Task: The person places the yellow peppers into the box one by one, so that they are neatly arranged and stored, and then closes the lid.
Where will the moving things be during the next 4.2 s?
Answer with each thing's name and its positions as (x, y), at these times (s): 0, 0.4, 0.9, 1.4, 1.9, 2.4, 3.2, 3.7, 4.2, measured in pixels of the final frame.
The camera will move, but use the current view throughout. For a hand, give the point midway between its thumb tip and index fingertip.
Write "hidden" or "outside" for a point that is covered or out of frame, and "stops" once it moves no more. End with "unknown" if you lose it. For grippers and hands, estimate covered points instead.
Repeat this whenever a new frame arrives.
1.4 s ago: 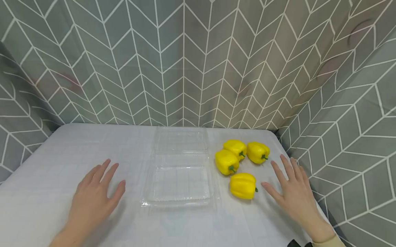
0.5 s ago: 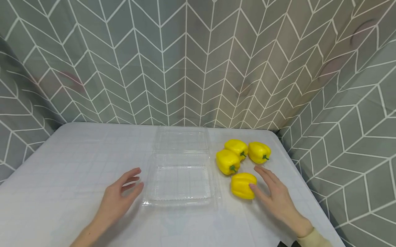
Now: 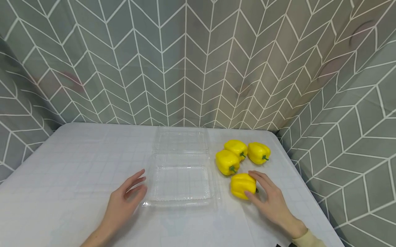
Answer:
yellow bell pepper: (243, 186) (243, 186) (243, 186) (243, 186) (243, 184) (239, 179) (223, 173) (214, 169) (205, 168)
right hand: (247, 184) (246, 185) (246, 185) (246, 185) (247, 184) (243, 178) (226, 172) (217, 169) (208, 167)

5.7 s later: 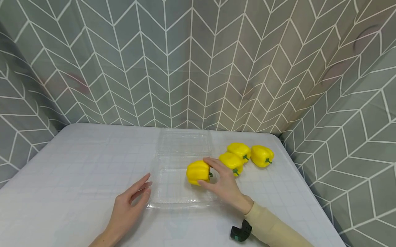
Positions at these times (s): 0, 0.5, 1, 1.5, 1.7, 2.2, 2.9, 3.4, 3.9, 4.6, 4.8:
right hand: (199, 172) (198, 174) (199, 172) (201, 171) (201, 170) (203, 170) (203, 169) (206, 167) (216, 166) (224, 166) (225, 165)

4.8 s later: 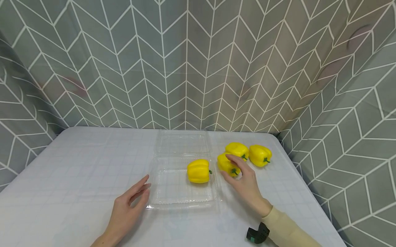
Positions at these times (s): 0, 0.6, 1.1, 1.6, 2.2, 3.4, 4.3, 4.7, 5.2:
right hand: (223, 166) (229, 164) (235, 162) (240, 159) (249, 155) (264, 152) (266, 155) (266, 156) unknown

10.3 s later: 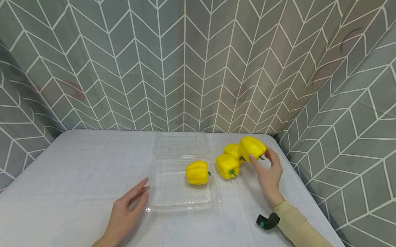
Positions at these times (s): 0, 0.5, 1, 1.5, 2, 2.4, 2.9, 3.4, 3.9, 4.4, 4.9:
yellow bell pepper: (252, 149) (248, 150) (241, 150) (230, 152) (221, 154) (213, 155) (203, 159) (193, 162) (183, 166) (171, 169) (165, 175)
right hand: (258, 151) (254, 153) (246, 153) (235, 155) (226, 157) (219, 158) (210, 161) (200, 164) (189, 166) (175, 168) (168, 174)

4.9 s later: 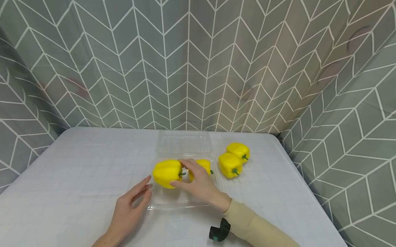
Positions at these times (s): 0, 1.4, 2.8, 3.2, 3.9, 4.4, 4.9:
right hand: (171, 173) (172, 176) (173, 172) (174, 171) (176, 168) (184, 164) (196, 165)

